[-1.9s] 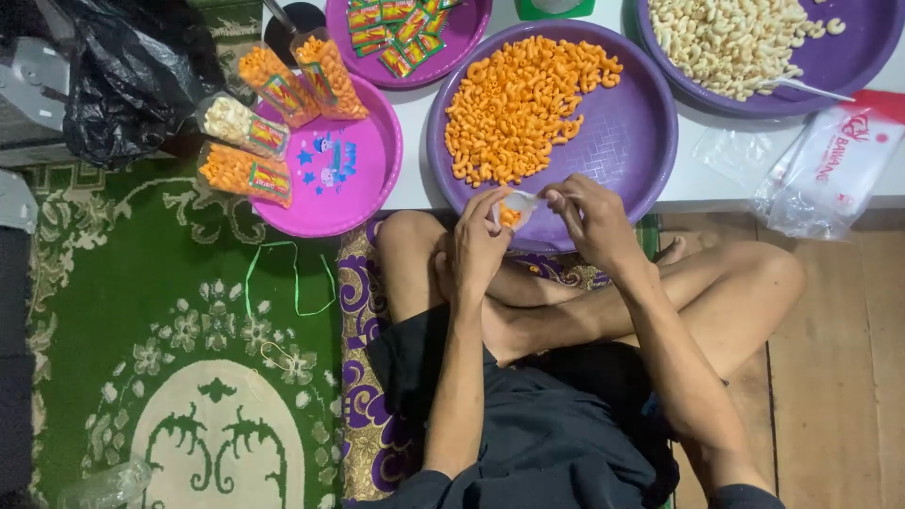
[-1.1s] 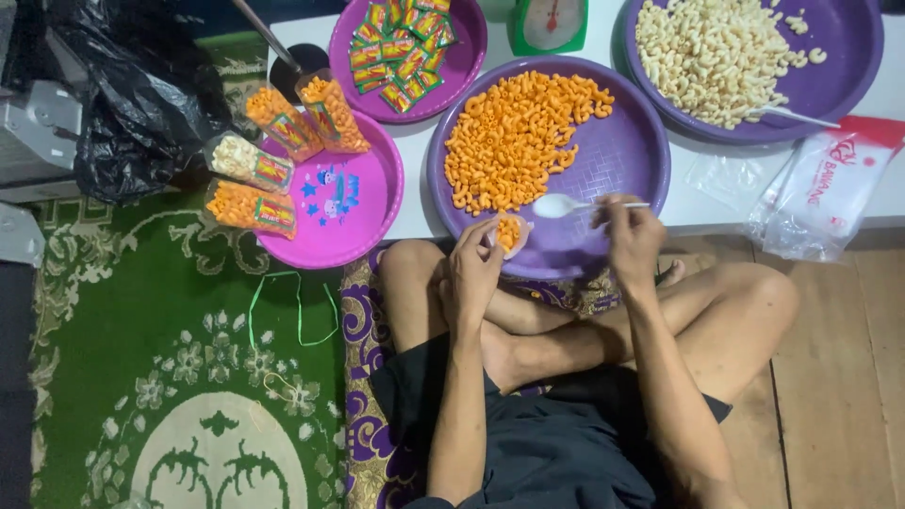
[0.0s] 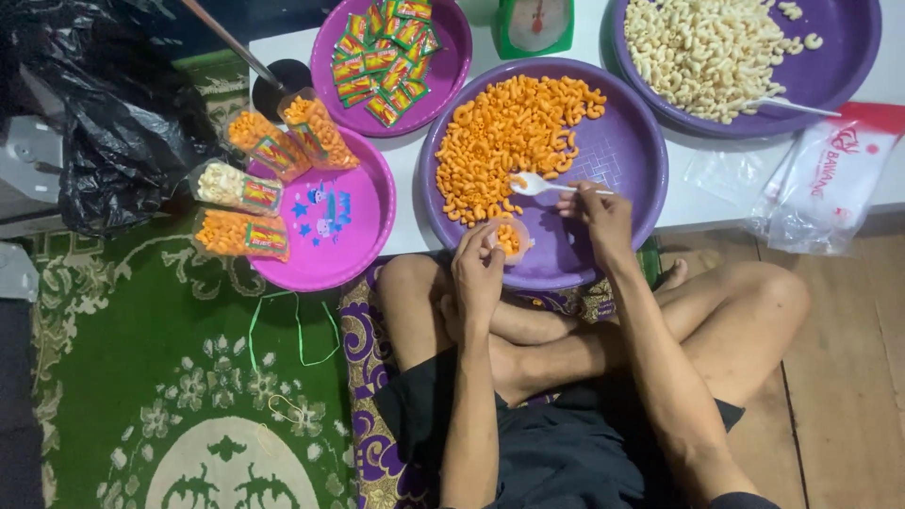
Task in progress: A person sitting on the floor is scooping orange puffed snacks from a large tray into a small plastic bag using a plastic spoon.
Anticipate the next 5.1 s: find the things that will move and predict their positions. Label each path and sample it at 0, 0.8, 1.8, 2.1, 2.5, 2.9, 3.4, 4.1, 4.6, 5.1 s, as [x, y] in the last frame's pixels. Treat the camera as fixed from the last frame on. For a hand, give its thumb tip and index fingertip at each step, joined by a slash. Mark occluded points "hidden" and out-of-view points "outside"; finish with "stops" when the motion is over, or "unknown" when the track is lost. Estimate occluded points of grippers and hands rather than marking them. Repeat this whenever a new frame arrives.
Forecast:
white plastic spoon: [557, 187] [535, 236] [564, 164] [557, 168] [564, 175] [580, 177] [546, 237] [548, 231] [532, 177] [556, 162]
right hand: [592, 185]/[577, 183] [549, 236]/[541, 234] [579, 159]/[568, 166] [579, 168]/[566, 170] [589, 174]/[577, 174] [615, 177]/[599, 176] [565, 246]/[552, 239] [575, 222]/[561, 228] [554, 165]/[549, 177] [579, 161]/[564, 159]

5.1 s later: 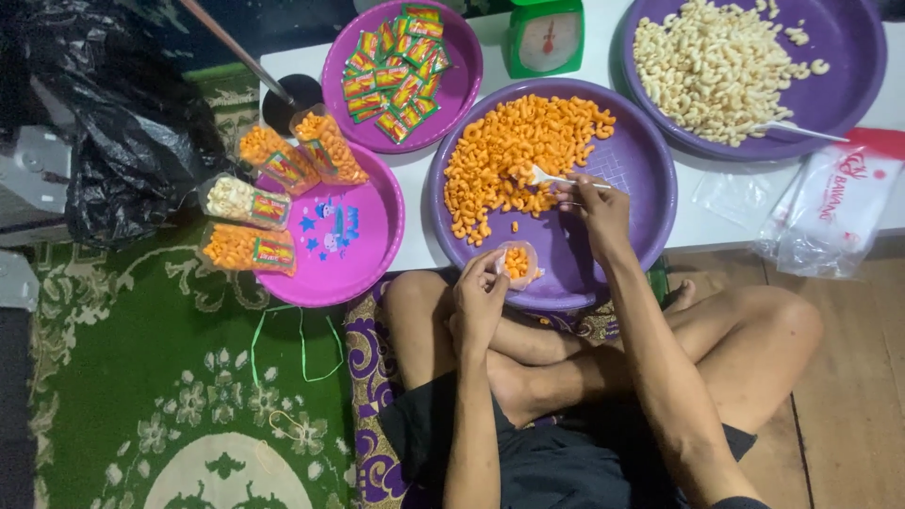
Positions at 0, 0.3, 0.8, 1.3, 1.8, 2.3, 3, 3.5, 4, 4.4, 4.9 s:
white plastic spoon: [561, 180] [575, 188] [583, 198] [552, 254] [570, 233] [553, 172] [583, 188] [581, 185] [581, 209] [566, 254] [560, 261]
right hand: [584, 179]/[570, 177] [600, 188]/[588, 185] [617, 194]/[600, 192] [574, 258]/[560, 254] [607, 223]/[583, 232] [573, 169]/[557, 171] [613, 189]/[597, 186] [613, 188]/[597, 183] [622, 208]/[601, 204] [583, 266]/[570, 258] [576, 267]/[562, 260]

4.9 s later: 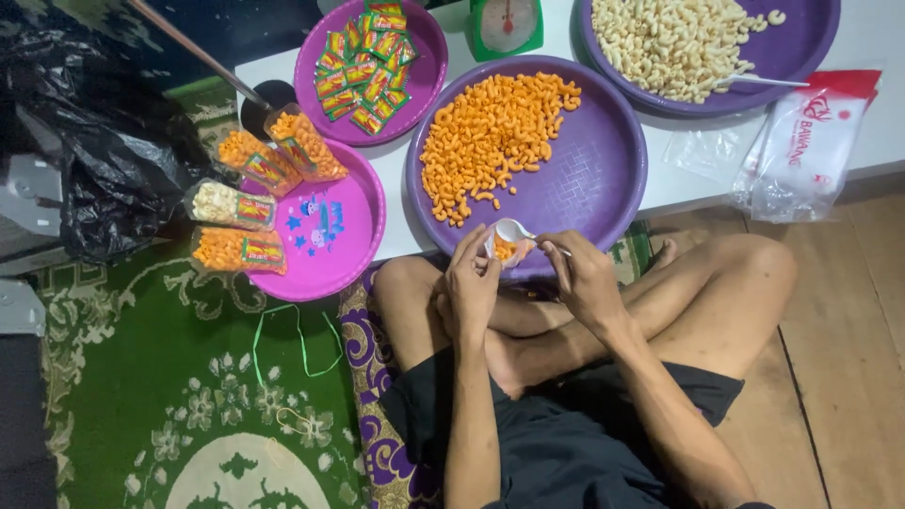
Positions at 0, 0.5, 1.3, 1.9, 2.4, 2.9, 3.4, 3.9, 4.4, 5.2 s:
white plastic spoon: [533, 239] [531, 243] [596, 149] [549, 151] [571, 151] [566, 155] [567, 186] [530, 239] [533, 231] [535, 148]
right hand: [548, 243]/[535, 238] [546, 249]/[539, 249] [618, 141]/[609, 148] [576, 149]/[562, 148] [600, 152]/[586, 149] [595, 158]/[582, 154] [605, 185]/[589, 181] [557, 249]/[541, 238] [561, 233]/[545, 229] [556, 146]/[542, 148]

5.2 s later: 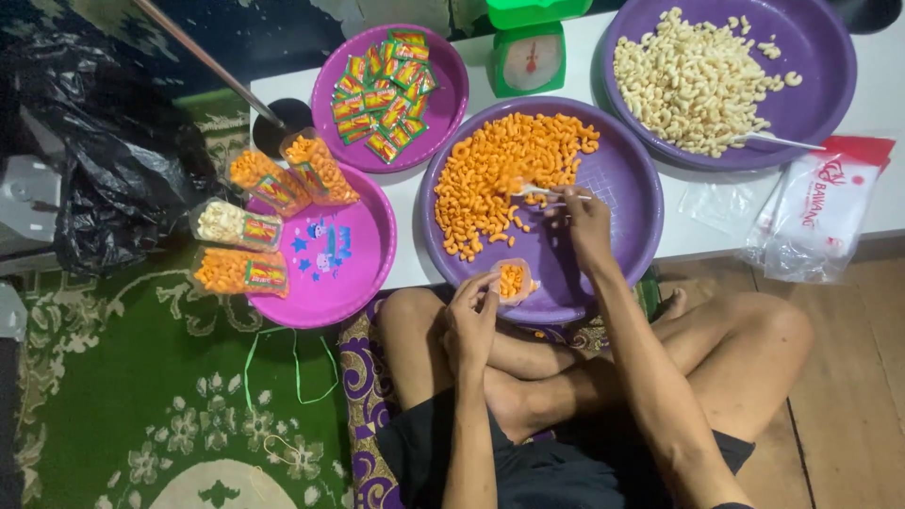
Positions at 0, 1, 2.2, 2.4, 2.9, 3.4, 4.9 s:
white plastic spoon: [549, 191] [574, 206] [549, 279] [550, 277] [550, 286] [542, 287] [550, 187]
right hand: [569, 191]/[555, 192] [612, 207]/[593, 205] [577, 288]/[561, 288] [575, 289]/[557, 287] [570, 293]/[557, 294] [558, 295]/[551, 292] [559, 183]/[543, 187]

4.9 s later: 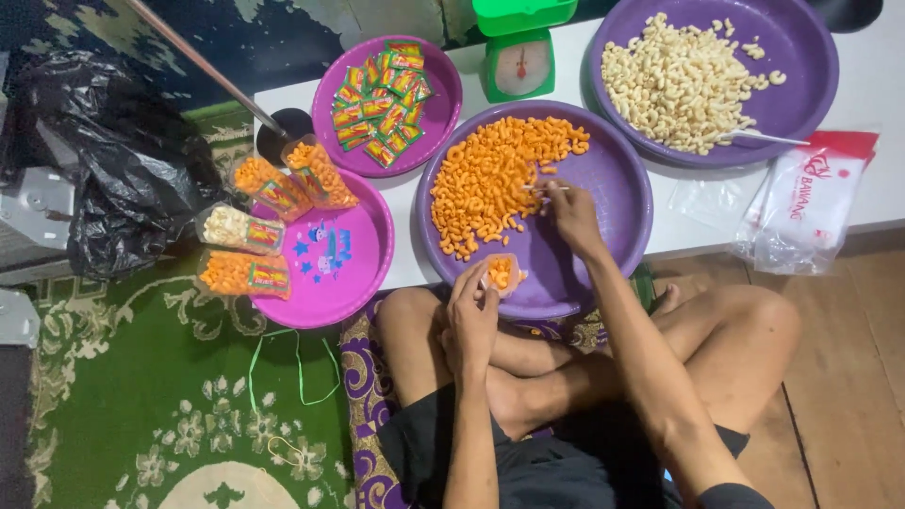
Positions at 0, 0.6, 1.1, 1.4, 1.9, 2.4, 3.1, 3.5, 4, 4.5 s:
white plastic spoon: [543, 188] [556, 198] [567, 211] [546, 250] [516, 276] [520, 283] [521, 278] [585, 230] [524, 204] [535, 210]
right hand: [551, 184]/[536, 188] [587, 200]/[571, 196] [601, 215]/[582, 211] [586, 245]/[568, 246] [532, 286]/[522, 281] [539, 291]/[527, 287] [540, 282]/[526, 280] [619, 223]/[598, 232] [543, 197]/[529, 200] [561, 208]/[547, 206]

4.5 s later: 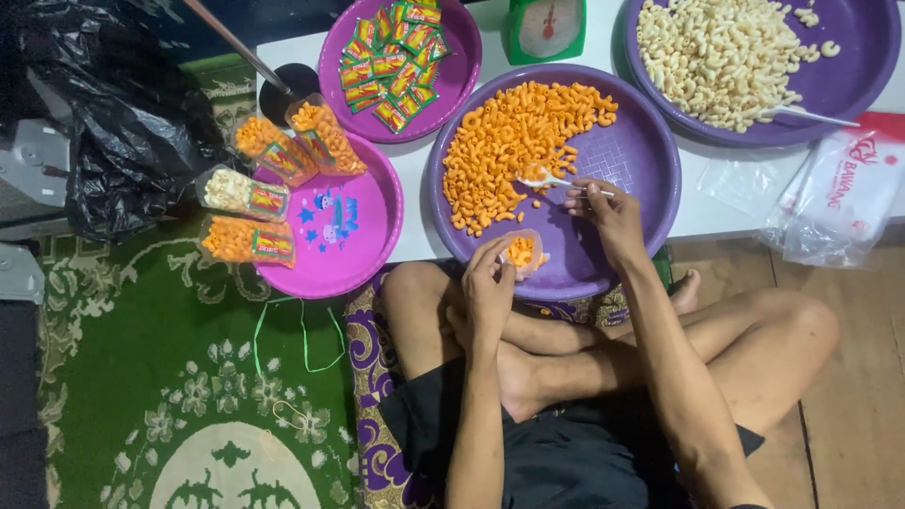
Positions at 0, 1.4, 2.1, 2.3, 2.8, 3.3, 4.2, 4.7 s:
white plastic spoon: [564, 184] [554, 251] [557, 251] [555, 250] [558, 248] [540, 248] [569, 213] [554, 158]
right hand: [594, 183]/[577, 180] [572, 268]/[558, 257] [575, 257]/[563, 254] [576, 254]/[565, 257] [582, 250]/[567, 254] [560, 254]/[549, 257] [597, 192]/[584, 205] [569, 157]/[556, 153]

